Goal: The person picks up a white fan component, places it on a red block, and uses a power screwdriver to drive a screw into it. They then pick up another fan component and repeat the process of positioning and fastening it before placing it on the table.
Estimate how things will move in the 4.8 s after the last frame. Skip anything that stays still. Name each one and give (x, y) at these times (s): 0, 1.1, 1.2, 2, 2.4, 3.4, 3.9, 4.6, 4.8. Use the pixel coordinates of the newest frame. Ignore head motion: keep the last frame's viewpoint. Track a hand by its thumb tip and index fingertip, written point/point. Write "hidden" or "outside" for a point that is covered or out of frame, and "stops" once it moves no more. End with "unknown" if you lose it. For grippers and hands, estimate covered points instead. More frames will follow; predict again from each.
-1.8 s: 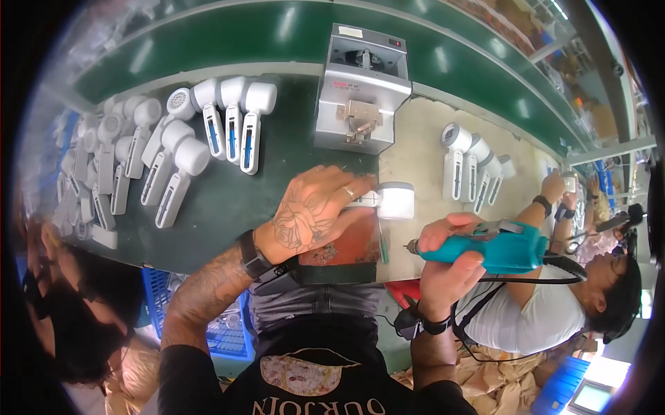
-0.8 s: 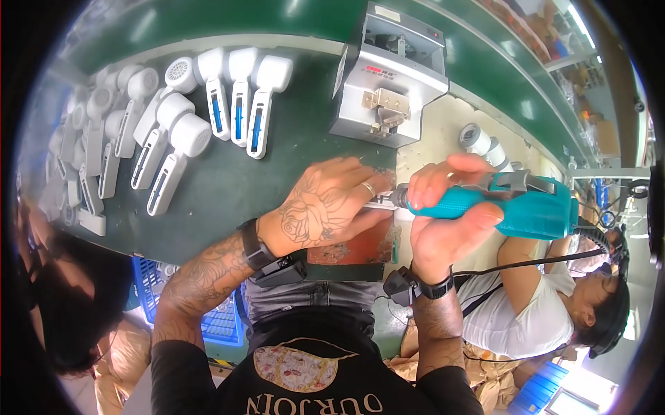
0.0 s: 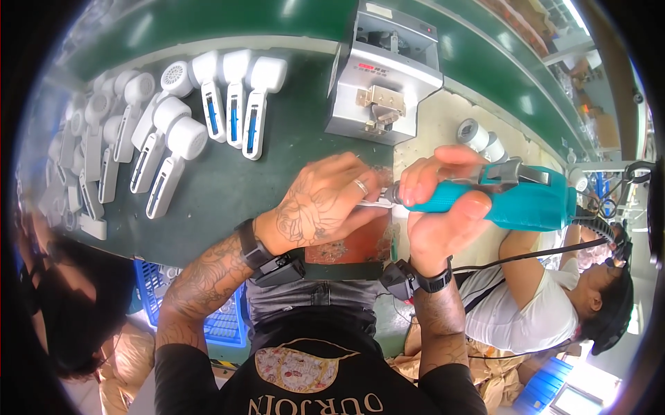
teal power screwdriver: (492, 198) (477, 80) (472, 77) (490, 166) (485, 160) (504, 112) (515, 223) (496, 213) (491, 205)
white handheld fan: (376, 202) (382, 193) (383, 192) (382, 195) (384, 194) (388, 192) (391, 190) (386, 199) (386, 197)
left hand: (372, 208)/(376, 186) (377, 205)/(384, 177) (378, 206)/(384, 178) (376, 207)/(382, 180) (377, 205)/(383, 180) (372, 198)/(385, 175) (375, 200)/(382, 175) (377, 206)/(389, 185) (377, 205)/(390, 184)
right hand: (491, 213)/(438, 144) (453, 62)/(424, 61) (445, 62)/(420, 61) (475, 157)/(445, 143) (462, 152)/(436, 152) (492, 96)/(448, 90) (543, 237)/(486, 178) (507, 223)/(456, 171) (513, 212)/(461, 163)

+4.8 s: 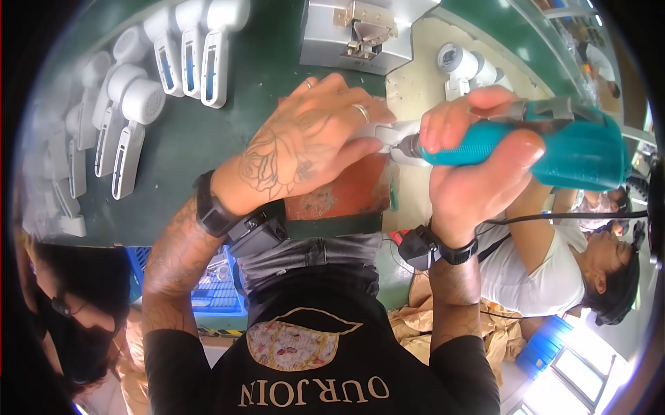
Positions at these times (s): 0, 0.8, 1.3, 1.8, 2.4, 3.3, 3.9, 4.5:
teal power screwdriver: (522, 143) (510, 105) (526, 256) (515, 255) (522, 281) (560, 59) outside (518, 87)
white handheld fan: (380, 135) (372, 127) (49, 146) hidden hidden hidden hidden hidden
white handheld fan: (456, 81) (456, 81) (456, 81) (456, 81) (455, 79) (385, 132) (377, 123) (377, 127)
left hand: (369, 145)/(384, 119) (368, 139)/(378, 112) (55, 166)/(51, 152) unknown
right hand: (554, 154)/(476, 89) (489, 111)/(438, 84) (536, 265)/(498, 225) (511, 287)/(475, 215) (510, 311)/(483, 240) (565, 41)/(480, 5) outside (506, 85)/(452, 62)

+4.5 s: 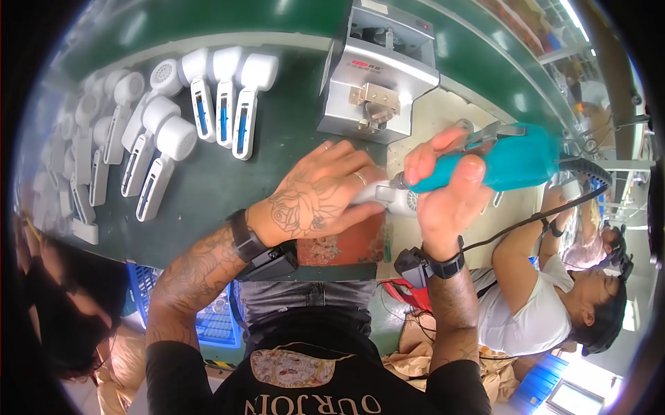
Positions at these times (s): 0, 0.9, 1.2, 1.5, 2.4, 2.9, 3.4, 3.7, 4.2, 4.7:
teal power screwdriver: (488, 163) (466, 75) (486, 113) (502, 195) (491, 196) (500, 291) (504, 293) (497, 311) (488, 262) (517, 232)
white handheld fan: (378, 193) (376, 189) (374, 192) (380, 191) (375, 197) (100, 201) (105, 198) stops
white handheld fan: (467, 157) (467, 157) (467, 157) (467, 157) (467, 157) (467, 157) (467, 157) (454, 155) (392, 198) (378, 195)
left hand: (373, 206)/(380, 178) (364, 199)/(381, 175) (364, 199)/(375, 177) (366, 199)/(382, 175) (368, 205)/(381, 184) (108, 214)/(92, 204) (418, 189)/(415, 158) (464, 187)/(468, 161) (380, 209)/(397, 188) (368, 205)/(377, 182)
right hand: (475, 167)/(440, 141) (441, 54)/(414, 61) (480, 102)/(432, 93) (507, 205)/(455, 156) (487, 202)/(456, 171) (513, 311)/(478, 266) (499, 317)/(467, 265) (489, 333)/(465, 281) (479, 286)/(448, 234) (523, 244)/(472, 182)

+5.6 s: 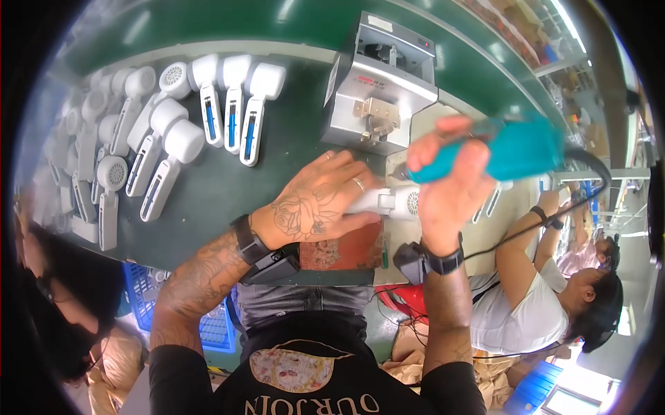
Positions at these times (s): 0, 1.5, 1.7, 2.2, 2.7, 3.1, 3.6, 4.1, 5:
teal power screwdriver: (492, 154) (460, 95) (491, 144) (483, 200) (473, 199) (498, 260) (478, 308) (476, 307) (480, 276)
white handheld fan: (378, 201) (377, 197) (378, 200) (378, 199) (377, 197) (382, 242) (133, 117) stops
white handheld fan: (465, 166) (465, 166) (465, 166) (465, 166) (465, 166) (465, 166) (465, 166) (455, 162) (380, 209)
left hand: (368, 214)/(374, 187) (363, 212)/(374, 189) (365, 209)/(370, 187) (365, 206)/(374, 190) (367, 203)/(372, 183) (353, 245)/(368, 233) (141, 132)/(130, 106) (458, 193)/(461, 170) (370, 219)/(379, 193)
right hand: (472, 140)/(436, 123) (431, 77)/(408, 84) (476, 130)/(436, 120) (476, 203)/(440, 175) (453, 199)/(432, 188) (508, 265)/(473, 228) (482, 328)/(450, 283) (457, 329)/(444, 282) (477, 294)/(446, 235)

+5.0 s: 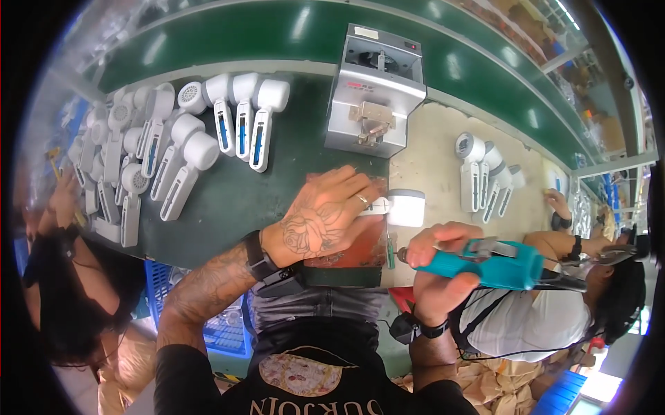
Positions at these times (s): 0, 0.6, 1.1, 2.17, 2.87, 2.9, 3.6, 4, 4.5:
teal power screwdriver: (478, 265) (473, 190) (474, 191) (468, 200) (468, 203) (468, 203) (508, 172) (460, 87) (428, 92)
white handheld fan: (381, 206) (370, 208) (372, 208) (366, 215) (370, 211) (370, 211) (374, 200) (372, 195) (367, 199)
left hand: (373, 218)/(380, 191) (374, 221)/(377, 195) (372, 219)/(367, 203) (378, 223)/(365, 205) (379, 224)/(375, 204) (379, 223)/(377, 203) (377, 208)/(376, 184) stops
right hand: (472, 281)/(442, 226) (479, 203)/(432, 158) (475, 200)/(427, 156) (463, 204)/(432, 165) (460, 210)/(433, 168) (459, 210)/(432, 168) (522, 176)/(471, 142) (444, 76)/(419, 74) (405, 82)/(393, 88)

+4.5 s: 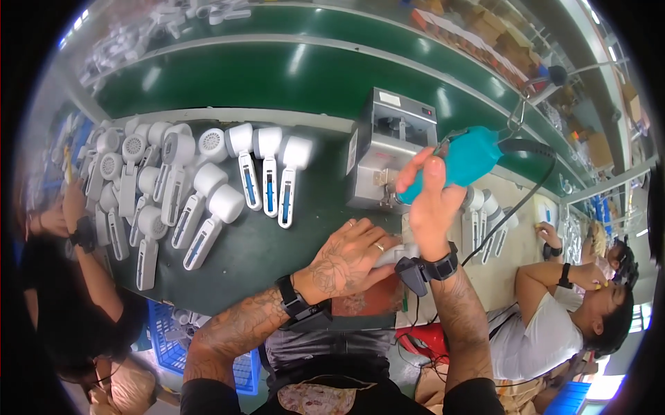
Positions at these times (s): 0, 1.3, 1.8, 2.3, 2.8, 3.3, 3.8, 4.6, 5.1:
teal power screwdriver: (453, 164) (479, 225) (488, 212) (459, 159) (490, 250) (468, 253) (530, 246) (493, 218) (481, 227)
white handheld fan: (393, 254) (397, 251) (404, 255) (394, 255) (400, 251) (398, 257) (403, 268) (241, 230) (234, 211)
left hand: (390, 266)/(398, 241) (394, 264)/(399, 241) (391, 266)/(400, 240) (390, 267)/(400, 242) (390, 260)/(401, 238) (391, 265)/(402, 240) (393, 274)/(406, 252) (228, 246)/(256, 254) (237, 241)/(254, 226)
right hand: (437, 157)/(421, 156) (459, 230)/(443, 219) (470, 201)/(452, 190) (442, 152)/(424, 151) (480, 257)/(453, 227) (447, 252)/(439, 249) (529, 231)/(516, 218) (492, 206)/(486, 196) (470, 217)/(469, 206)

